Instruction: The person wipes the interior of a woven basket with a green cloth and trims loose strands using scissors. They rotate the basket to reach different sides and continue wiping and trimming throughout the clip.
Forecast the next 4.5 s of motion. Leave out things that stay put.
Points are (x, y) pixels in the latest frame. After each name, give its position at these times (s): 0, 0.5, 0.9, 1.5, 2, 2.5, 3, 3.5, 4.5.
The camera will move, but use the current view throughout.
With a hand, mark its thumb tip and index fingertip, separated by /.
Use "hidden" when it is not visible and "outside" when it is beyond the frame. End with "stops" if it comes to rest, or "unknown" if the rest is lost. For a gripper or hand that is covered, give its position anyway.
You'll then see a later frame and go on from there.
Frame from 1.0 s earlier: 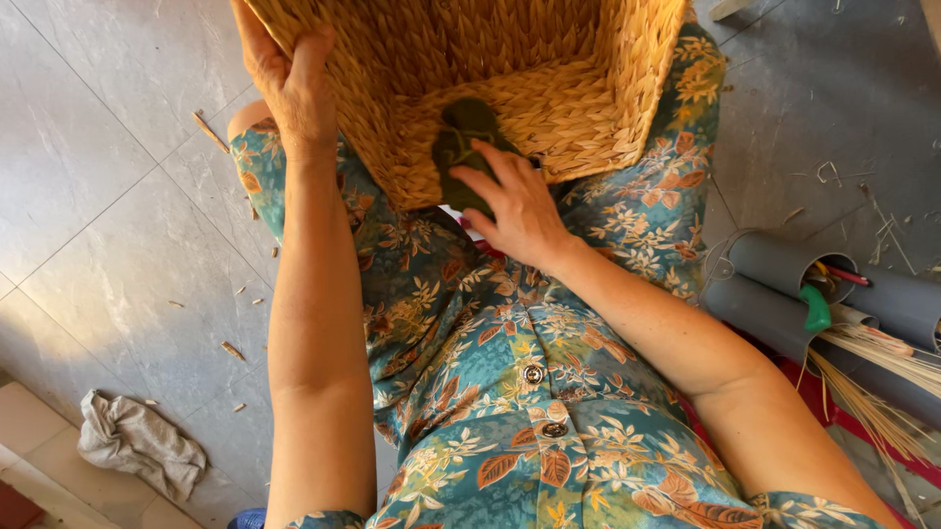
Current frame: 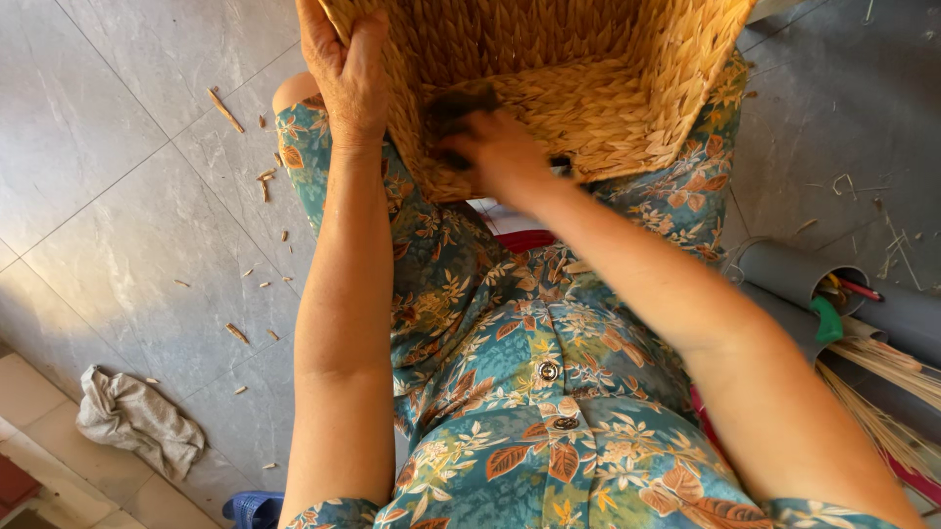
woven basket: (537, 73) (540, 76) (540, 73) (548, 66) (544, 80) (522, 83) (512, 81) (504, 81) (501, 76)
dark green cloth: (456, 123) (602, 65) (445, 111) (503, 96) (595, 77) (459, 106) (463, 69) stops
left hand: (369, 15)/outside (375, 0)/(361, 5) (368, 7)/outside (378, 14)/outside (370, 1)/outside outside (532, 122)/(573, 97) (584, 140)/(587, 136) (537, 101)/(561, 77)
right hand: (473, 177)/(452, 148) (585, 106)/(570, 72) (457, 169)/(430, 112) (440, 129)/(432, 85) (581, 127)/(582, 77) (461, 141)/(452, 76) (653, 143)/(643, 114) (653, 147)/(643, 122) (659, 139)/(673, 113)

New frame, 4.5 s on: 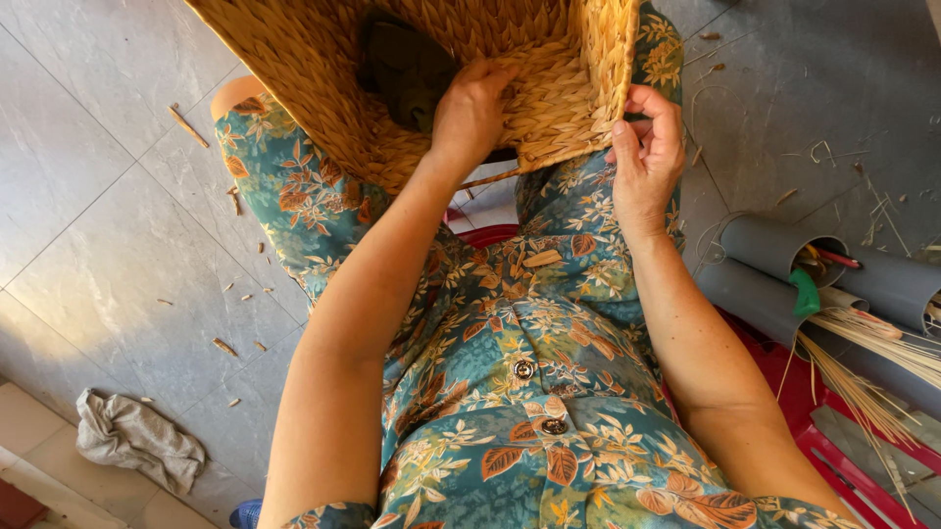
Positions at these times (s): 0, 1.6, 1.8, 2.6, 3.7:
woven basket: (448, 71) (433, 76) (452, 76) (481, 73) (472, 69)
metal scissors: hidden hidden hidden (582, 166) (635, 133)
left hand: (492, 92)/(515, 66) (498, 96)/(492, 90) (496, 87)/(491, 84) (511, 80)/(506, 76) (521, 125)/(521, 118)

